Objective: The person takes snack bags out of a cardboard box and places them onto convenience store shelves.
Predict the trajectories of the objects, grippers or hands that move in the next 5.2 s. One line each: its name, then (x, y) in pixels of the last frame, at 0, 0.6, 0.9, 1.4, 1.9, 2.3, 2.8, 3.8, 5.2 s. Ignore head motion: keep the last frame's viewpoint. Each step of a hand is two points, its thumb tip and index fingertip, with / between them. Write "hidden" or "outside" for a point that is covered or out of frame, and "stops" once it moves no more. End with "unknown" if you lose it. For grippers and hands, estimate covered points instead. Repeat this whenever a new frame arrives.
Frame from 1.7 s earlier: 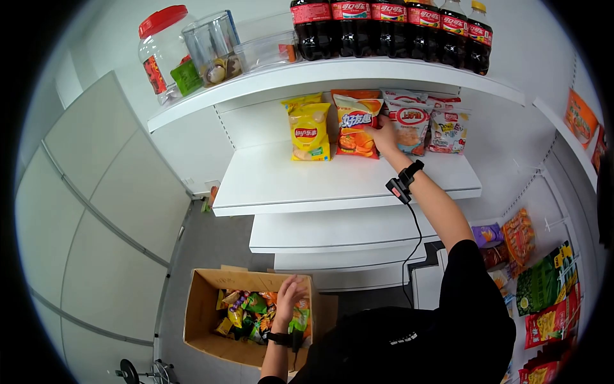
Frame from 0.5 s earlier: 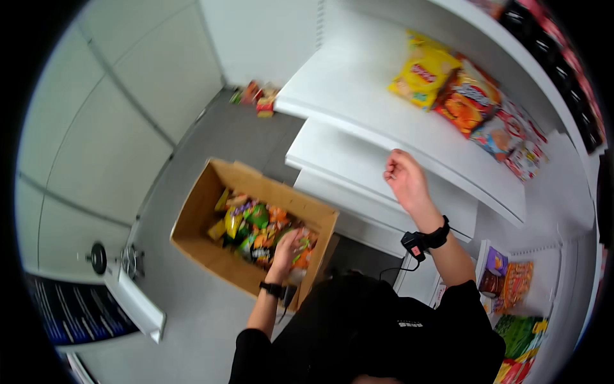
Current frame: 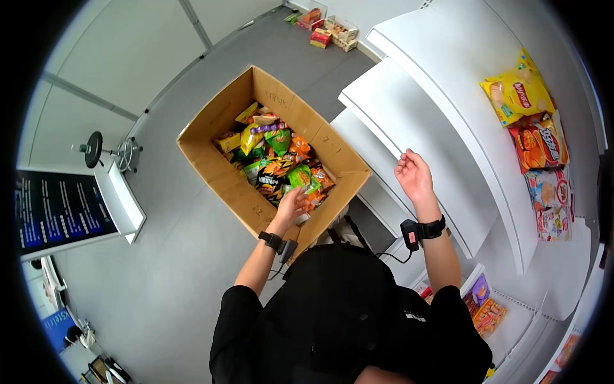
black and yellow Lay's chip bag: (274, 175) (274, 175) (274, 175) (274, 175) (268, 172) (272, 170) (273, 170) (297, 158) (426, 228)
left hand: (298, 187)/(305, 192) (281, 193)/(274, 201) (271, 191)/(270, 201) (271, 187)/(272, 190) (269, 186)/(270, 188) (268, 185)/(270, 185) (267, 185)/(270, 185) (278, 172)/(283, 173) (420, 221)/(418, 224)
right hand: (410, 152)/(408, 153) (364, 162)/(362, 163) (365, 163)/(364, 164) (365, 163)/(365, 164) (366, 163)/(365, 164) (366, 163)/(365, 164) (365, 163)/(364, 164) (363, 158)/(361, 161) (428, 245)/(430, 212)

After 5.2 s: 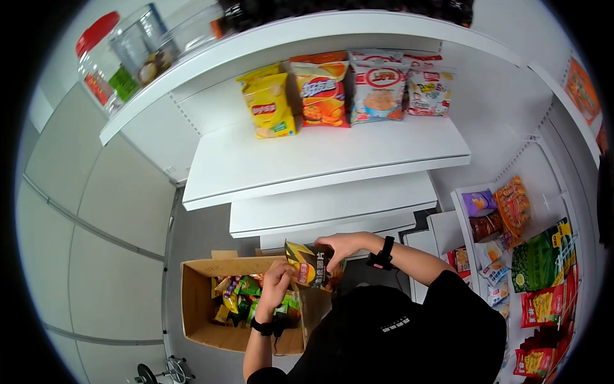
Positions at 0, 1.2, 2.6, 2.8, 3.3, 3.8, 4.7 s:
black and yellow Lay's chip bag: (313, 266) (398, 98) (386, 102) stops
left hand: (291, 272)/(294, 274) (313, 259)/(318, 254) (311, 260)/(312, 254) (315, 257)/(316, 251) (303, 272)/(305, 266) (278, 303)/(281, 300) (243, 321)/(248, 320)
right hand: (331, 271)/(317, 249) (413, 114)/(415, 101) (414, 126)/(427, 108) (425, 134)/(439, 118) (404, 166)/(400, 161) (334, 196)/(330, 197) (273, 247)/(276, 248)

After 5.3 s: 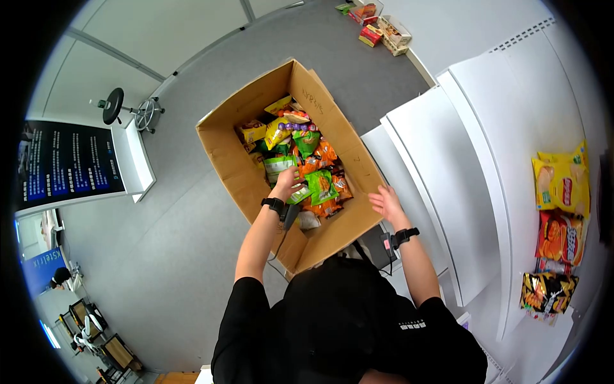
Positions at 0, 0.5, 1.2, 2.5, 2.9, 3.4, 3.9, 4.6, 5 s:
purple candy tube with red cap: (297, 127) (297, 127) (295, 126) (330, 187) (349, 200) (380, 220) (405, 275) (373, 342) (357, 350)
left hand: (297, 166)/(297, 168) (292, 139)/(291, 143) (287, 120)/(288, 123) (302, 193)/(302, 200) (317, 203)/(315, 214) (359, 210)/(352, 220) (394, 267)/(393, 273) (367, 346)/(366, 347) (355, 364)/(352, 362)
right hand: (380, 186)/(382, 185) (376, 191)/(385, 189) (377, 191)/(383, 190) (381, 188)/(382, 185) (393, 201)/(384, 198) (419, 234)/(412, 236) (433, 302)/(425, 302) (385, 365)/(377, 364) (365, 369)/(355, 367)

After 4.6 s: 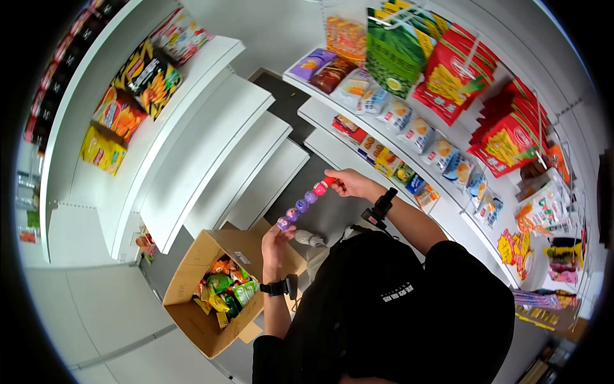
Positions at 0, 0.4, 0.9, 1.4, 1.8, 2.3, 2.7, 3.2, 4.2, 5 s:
purple candy tube with red cap: (305, 203) (324, 211) (331, 252) (339, 266) (387, 263) (431, 245) (437, 207) stops
left hand: (276, 227)/(288, 223) (302, 233)/(313, 231) (304, 278)/(314, 278) (308, 281)/(316, 279) (350, 273)/(352, 269) (368, 278)/(371, 275) (373, 281)/(375, 277) (366, 284)/(370, 284) (336, 300)/(344, 297) (262, 313)/(270, 307)
right hand: (326, 171)/(332, 182) (356, 189)/(359, 202) (362, 243)/(365, 256) (376, 282)/(374, 287) (413, 280)/(410, 285) (443, 255)/(441, 257) (453, 239)/(451, 235) (447, 245)/(443, 242) (431, 244)/(426, 241) (350, 235)/(347, 235)

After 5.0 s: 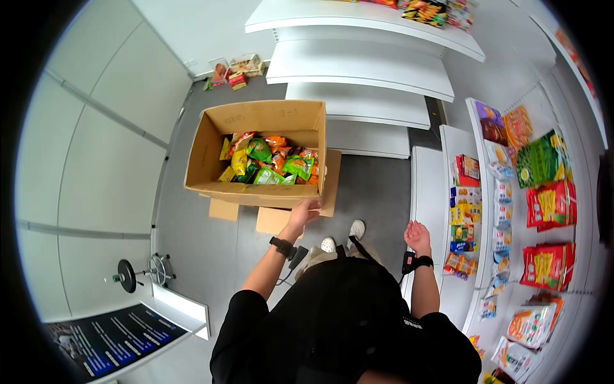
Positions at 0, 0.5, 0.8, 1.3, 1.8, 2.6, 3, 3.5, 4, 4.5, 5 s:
small yellow snack box: (227, 175) (227, 175) (227, 175) (227, 175) (227, 175) (227, 175) (230, 172) (251, 155) (296, 135) (371, 136) (400, 150)
left hand: (311, 197)/(319, 201) (293, 189)/(302, 191) (288, 199)/(296, 199) (259, 184)/(264, 185) (222, 162)/(216, 173) (218, 168)/(222, 171) (225, 162)/(229, 166) (242, 147)/(250, 151) (286, 129)/(289, 132) (369, 136)/(370, 135) (403, 150)/(401, 150)
right hand: (419, 221)/(415, 220) (399, 166)/(394, 166) (382, 153)/(377, 154) (344, 127)/(339, 130) (316, 120)/(323, 134) (313, 126)/(321, 137) (313, 126)/(322, 139) (309, 127)/(317, 137) (340, 126)/(336, 135) (402, 133)/(385, 142) (426, 155)/(412, 161)

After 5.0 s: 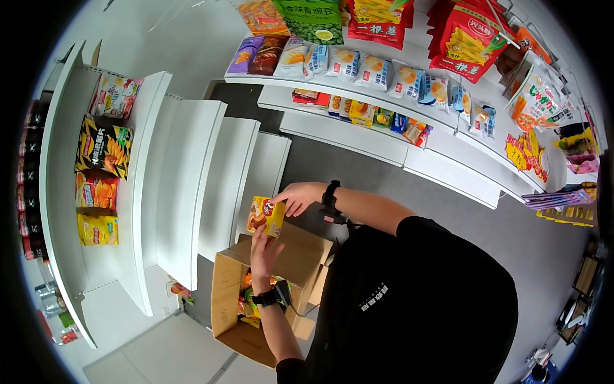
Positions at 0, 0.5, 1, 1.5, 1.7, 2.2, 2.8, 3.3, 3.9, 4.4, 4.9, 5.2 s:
small yellow snack box: (266, 216) (310, 178) (360, 113) (361, 115) (361, 115) (361, 115) (361, 115) (361, 115) (361, 115) hidden hidden hidden
left hand: (262, 235)/(264, 226) (276, 222)/(277, 213) (272, 230)/(274, 223) (262, 243)/(265, 235) (262, 247)/(266, 238) (257, 266)/(263, 257) (244, 310)/(248, 301) (256, 323)/(259, 316) (256, 320)/(263, 316) (275, 327)/(282, 324) (278, 331)/(279, 325) (273, 331)/(274, 325)
right hand: (272, 201)/(279, 209) (323, 169)/(324, 178) (371, 112)/(370, 117) (375, 116)/(374, 122) (370, 131)/(369, 137) (371, 147)/(365, 153) (297, 184)/(294, 190) (230, 248)/(237, 250) (228, 267)/(240, 265) stops

